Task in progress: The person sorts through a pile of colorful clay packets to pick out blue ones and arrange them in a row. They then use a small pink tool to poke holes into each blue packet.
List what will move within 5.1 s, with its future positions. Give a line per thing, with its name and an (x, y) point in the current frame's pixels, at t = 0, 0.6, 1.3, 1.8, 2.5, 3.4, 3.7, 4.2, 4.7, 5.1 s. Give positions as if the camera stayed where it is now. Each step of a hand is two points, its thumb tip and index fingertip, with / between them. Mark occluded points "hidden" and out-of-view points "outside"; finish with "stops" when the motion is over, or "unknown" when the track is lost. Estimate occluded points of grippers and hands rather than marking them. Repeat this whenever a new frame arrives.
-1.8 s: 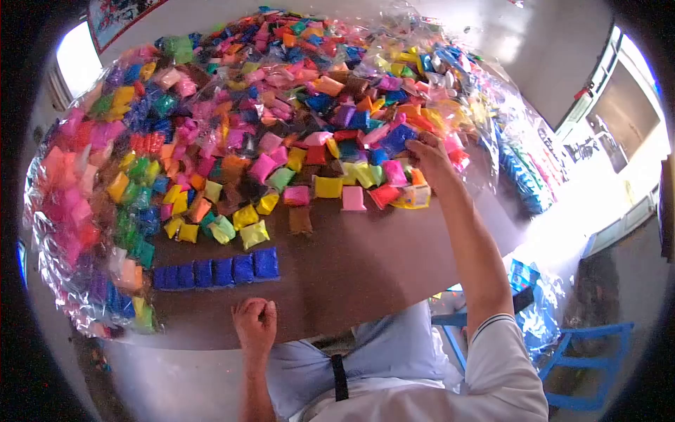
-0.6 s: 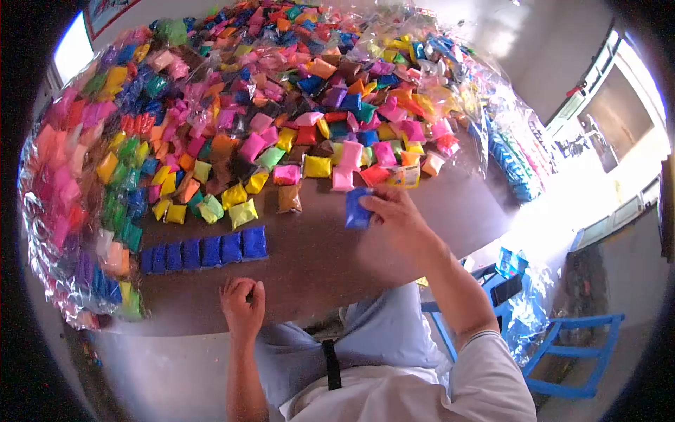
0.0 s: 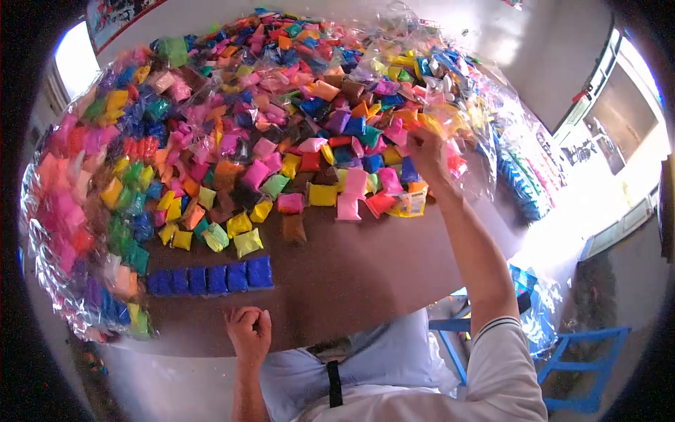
dark blue clay packet: hidden hidden hidden hidden (416, 74) (406, 153) stops
bright blue clay packet: (391, 101) (391, 101) (391, 101) (391, 101) (391, 101) (391, 101) (395, 97) (401, 102) (376, 163) (346, 254)
right hand: (410, 140)/(412, 141) (407, 106)/(410, 105) (400, 92)/(399, 84) (403, 97)/(402, 90) (422, 82)/(417, 79) (412, 106)/(410, 101) (394, 101)/(398, 93) (412, 104)/(409, 99) (399, 161)/(393, 159) (361, 245)/(353, 245)

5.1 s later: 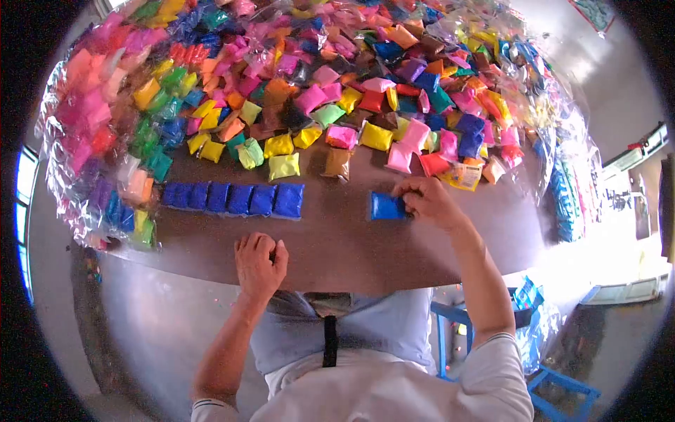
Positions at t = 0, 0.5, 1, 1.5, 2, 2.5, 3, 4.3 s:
bright blue clay packet: (386, 206) (382, 203) (434, 122) (445, 119) stops
clear plastic wrapper: hidden hidden (288, 18) (288, 18) (332, 10) outside (325, 17) (303, 65)
left hand: (279, 244)/(271, 252) (281, 247)/(274, 251) (278, 246)/(271, 250) (278, 248)/(271, 249) (280, 247)/(270, 252) (279, 248)/(271, 251) (291, 255)/(285, 255) (356, 261)/(358, 256)
right hand: (405, 200)/(397, 198) (400, 212)/(416, 201) (440, 125)/(451, 115) (296, 98)/(306, 68) (349, 38)/(353, 35) outside (346, 32)/(353, 34) (289, 26)/(285, 23)

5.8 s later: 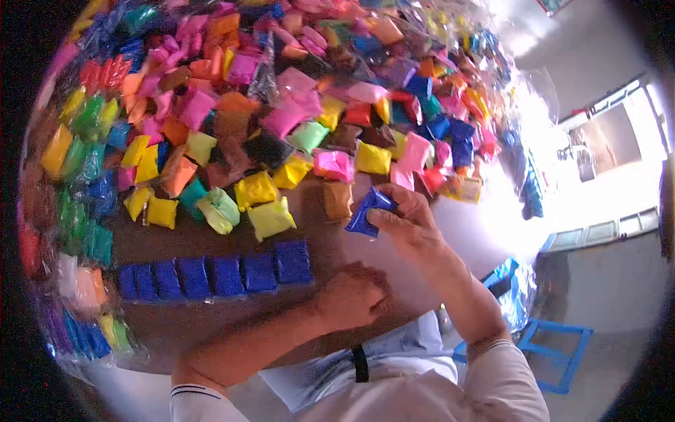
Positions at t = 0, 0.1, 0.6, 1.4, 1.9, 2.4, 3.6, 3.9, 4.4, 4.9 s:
dark blue clay packet: (368, 212) (382, 228) (371, 232) (395, 254) (391, 266) (393, 268) stops
yellow packet with printed label: (463, 189) (463, 189) (463, 189) (463, 189) (463, 189) (463, 189) (452, 159) (452, 183) stops
left hand: (385, 301)/(378, 293) (389, 300)/(380, 295) (391, 296)/(380, 293) (384, 265)/(382, 274) (395, 284)/(376, 266) (390, 280)/(372, 263) (393, 285)/(376, 269) (395, 287)/(379, 271) (393, 287)/(378, 272) (396, 287)/(375, 276)
right hand: (373, 217)/(364, 197) (379, 235)/(378, 218) (386, 237)/(380, 214) (410, 253)/(394, 243) (403, 276)/(395, 262) (405, 278)/(410, 255) (443, 199)/(448, 181) (468, 210)/(471, 199) (473, 179)/(472, 176) (465, 193)/(469, 197)

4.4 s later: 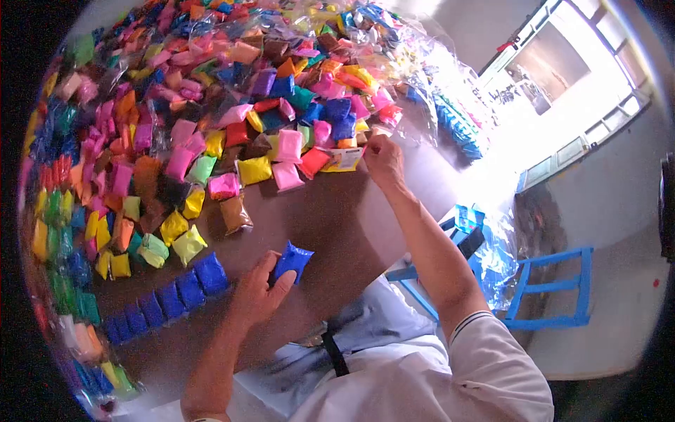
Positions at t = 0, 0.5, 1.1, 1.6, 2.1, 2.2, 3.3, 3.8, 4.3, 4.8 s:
small pink tool: hidden (367, 148) (333, 244) (308, 267) (318, 272) (318, 263) (319, 275) (320, 274) (329, 269) (327, 265)
right hand: (369, 148)/(369, 145) (368, 164)/(376, 167) (326, 247)/(332, 242) (300, 263)/(296, 258) (311, 262)/(307, 257) (312, 257)/(307, 251) (313, 262)/(308, 256) (313, 264)/(308, 258) (316, 264)/(313, 257) (319, 260)/(314, 255)

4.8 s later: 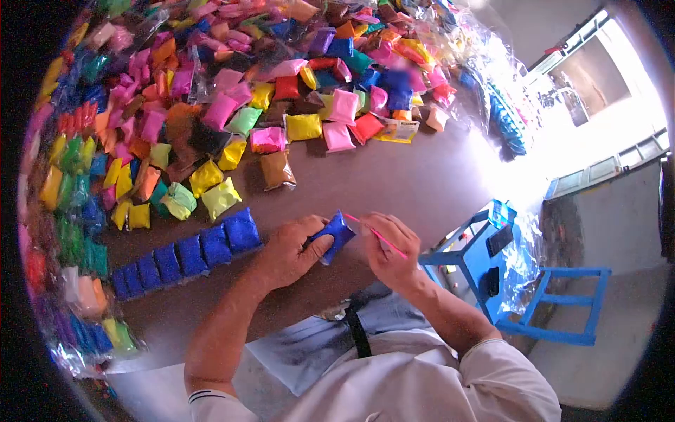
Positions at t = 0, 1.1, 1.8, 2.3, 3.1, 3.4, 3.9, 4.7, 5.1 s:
small pink tool: (376, 235) (365, 231) (386, 243) (371, 246) (385, 253) (382, 241) (365, 245) (374, 239) (370, 247)
right hand: (367, 229)/(364, 222) (359, 228)/(356, 219) (365, 231)/(363, 222) (341, 240)/(341, 230) (378, 242)/(362, 233) (366, 228)/(353, 227) (349, 238)/(346, 230) (368, 229)/(362, 220) (361, 235)/(356, 225)

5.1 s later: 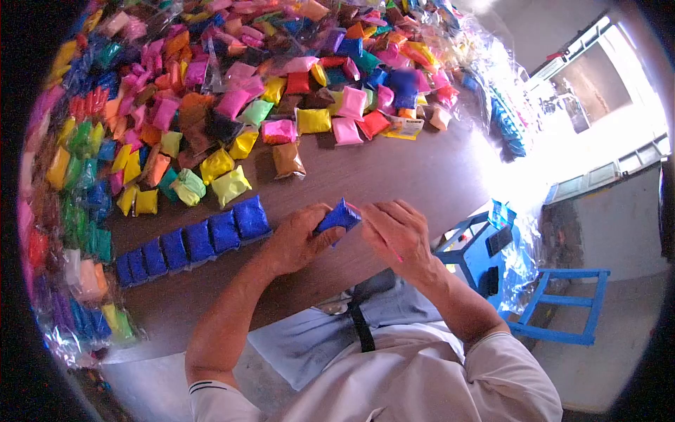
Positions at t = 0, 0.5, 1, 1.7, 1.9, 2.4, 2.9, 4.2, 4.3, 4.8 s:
dark blue clay packet: (339, 219) (336, 220) (339, 220) (334, 222) (334, 224) (354, 219) (350, 213) (284, 207) stops
small pink tool: (378, 233) (369, 235) (376, 229) (381, 225) (372, 226) (380, 210) (385, 224) (314, 198) (316, 198) (445, 165)
left hand: (346, 232)/(334, 224) (343, 231)/(332, 222) (343, 230)/(332, 220) (344, 236)/(335, 218) (342, 241)/(336, 219) (344, 233)/(337, 221) (340, 228)/(332, 227) (344, 260)/(345, 247) (346, 256)/(347, 242) (353, 252)/(340, 247)
right hand: (369, 221)/(365, 211) (363, 229)/(361, 216) (367, 218)/(364, 208) (355, 223)/(358, 217) (339, 227)/(345, 220) (365, 223)/(354, 189) (357, 217)/(358, 212) (288, 203)/(307, 201) (288, 206)/(302, 201) (446, 161)/(446, 143)

